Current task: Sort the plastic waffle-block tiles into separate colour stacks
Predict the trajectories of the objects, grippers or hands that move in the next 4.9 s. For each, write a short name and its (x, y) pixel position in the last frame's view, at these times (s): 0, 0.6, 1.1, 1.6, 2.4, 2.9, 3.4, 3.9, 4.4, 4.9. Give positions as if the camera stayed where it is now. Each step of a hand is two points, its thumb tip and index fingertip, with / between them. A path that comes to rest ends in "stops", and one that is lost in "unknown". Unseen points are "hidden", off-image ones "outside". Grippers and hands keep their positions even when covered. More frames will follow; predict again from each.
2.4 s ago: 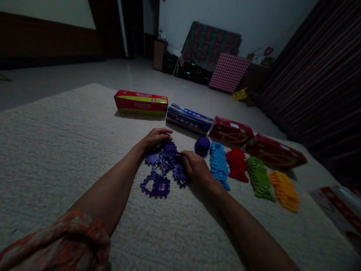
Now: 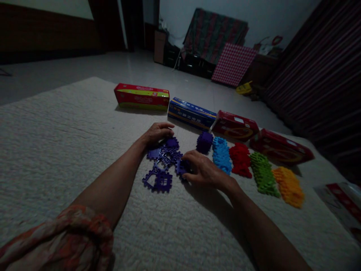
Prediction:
purple window tile: (182, 167) (197, 153) (202, 146) (201, 148) hidden hidden hidden hidden hidden hidden
solid purple square tile: (171, 143) (171, 143) (171, 143) (171, 143) (174, 144) (193, 147) (200, 149) (202, 150) (201, 150) hidden
left hand: (173, 133)/(174, 127) (172, 132)/(174, 128) (172, 133)/(174, 128) (172, 132)/(174, 127) (167, 127)/(168, 121) stops
right hand: (186, 172)/(179, 161) (199, 160)/(192, 144) (204, 153)/(203, 140) (203, 153)/(201, 142) (179, 147)/(169, 143) (201, 148)/(196, 143) (209, 150)/(205, 149) (210, 151)/(207, 148) (205, 155)/(201, 151) (193, 180)/(187, 183)

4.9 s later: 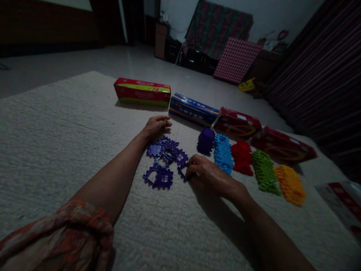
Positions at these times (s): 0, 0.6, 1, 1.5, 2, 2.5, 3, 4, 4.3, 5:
purple open-frame tile: (184, 172) (203, 151) (202, 149) (202, 149) hidden hidden hidden hidden hidden hidden
purple window tile: (180, 157) (180, 157) (180, 157) (180, 157) (178, 156) (177, 161) (179, 160) (182, 162) (194, 158) (193, 167)
left hand: (168, 124)/(169, 119) (168, 124)/(169, 119) (168, 124)/(170, 119) (167, 124)/(169, 119) (170, 126)/(171, 122) (172, 139)/(175, 134) (172, 138)/(176, 135) stops
right hand: (194, 177)/(188, 180) (209, 152)/(203, 149) (209, 151)/(203, 147) (209, 148)/(206, 141) (186, 164)/(180, 158) (183, 168)/(181, 157) (183, 168)/(181, 157) (190, 162)/(189, 154) (200, 161)/(196, 154) (193, 174)/(189, 160)

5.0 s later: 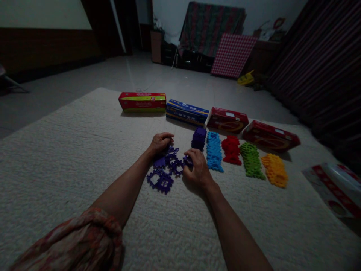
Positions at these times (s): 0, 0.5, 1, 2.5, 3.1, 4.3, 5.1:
purple window tile: (188, 161) (187, 160) (192, 153) hidden hidden hidden hidden
purple open-frame tile: (177, 168) (177, 168) (177, 168) (175, 167) (180, 164) (191, 156) (195, 150)
left hand: (171, 141)/(174, 137) (171, 141)/(174, 137) (171, 140)/(175, 137) (169, 133)/(168, 129) stops
right hand: (188, 167)/(184, 155) (187, 165)/(183, 158) (193, 158)/(190, 146) (179, 164)/(177, 156) (180, 169)/(176, 158) (194, 153)/(190, 151) (198, 148)/(194, 145)

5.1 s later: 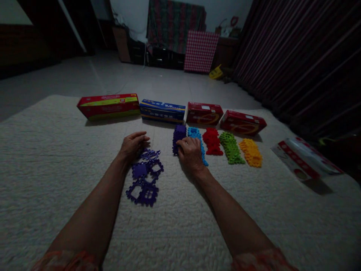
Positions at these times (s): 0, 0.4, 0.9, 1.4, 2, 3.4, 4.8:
purple open-frame tile: (156, 168) (156, 168) (156, 168) (156, 168) (154, 166) (175, 149) hidden
right hand: (180, 146)/(175, 144) (182, 146)/(176, 143) (181, 146)/(175, 143) (168, 156)/(161, 154) (161, 171)/(153, 169) (180, 147)/(177, 145) (156, 170)/(148, 169)

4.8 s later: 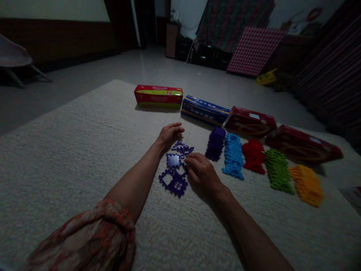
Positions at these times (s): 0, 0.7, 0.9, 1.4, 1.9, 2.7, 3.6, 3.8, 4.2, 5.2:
solid purple square tile: (174, 160) (175, 158) (195, 155) (210, 155) hidden hidden hidden hidden hidden hidden
purple open-frame tile: (181, 170) (181, 170) (181, 170) (181, 170) (181, 170) (190, 168) (208, 157) (209, 157) (210, 156) hidden
right hand: (189, 166)/(182, 163) (185, 162)/(179, 159) (202, 154)/(197, 153) (218, 154)/(214, 153) (202, 158)/(197, 156) (200, 170)/(191, 169) (215, 152)/(214, 153) (216, 153)/(215, 154) (216, 154)/(215, 152) (185, 183)/(183, 184)

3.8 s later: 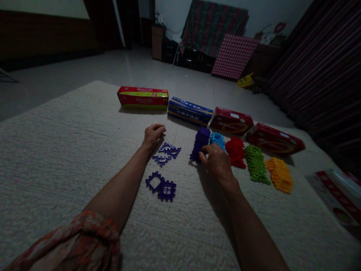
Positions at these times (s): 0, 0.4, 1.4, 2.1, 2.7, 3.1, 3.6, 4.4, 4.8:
purple window tile: (167, 190) (167, 190) (167, 190) (174, 172) (174, 177) (177, 168) (185, 163) (196, 158) (197, 157)
right hand: (202, 152)/(201, 153) (202, 153)/(201, 151) (173, 184)/(171, 185) (178, 170)/(177, 170) (177, 185)/(169, 173) (178, 169)/(178, 174) (191, 163)/(184, 159) (204, 159)/(195, 155) (204, 158)/(197, 152)

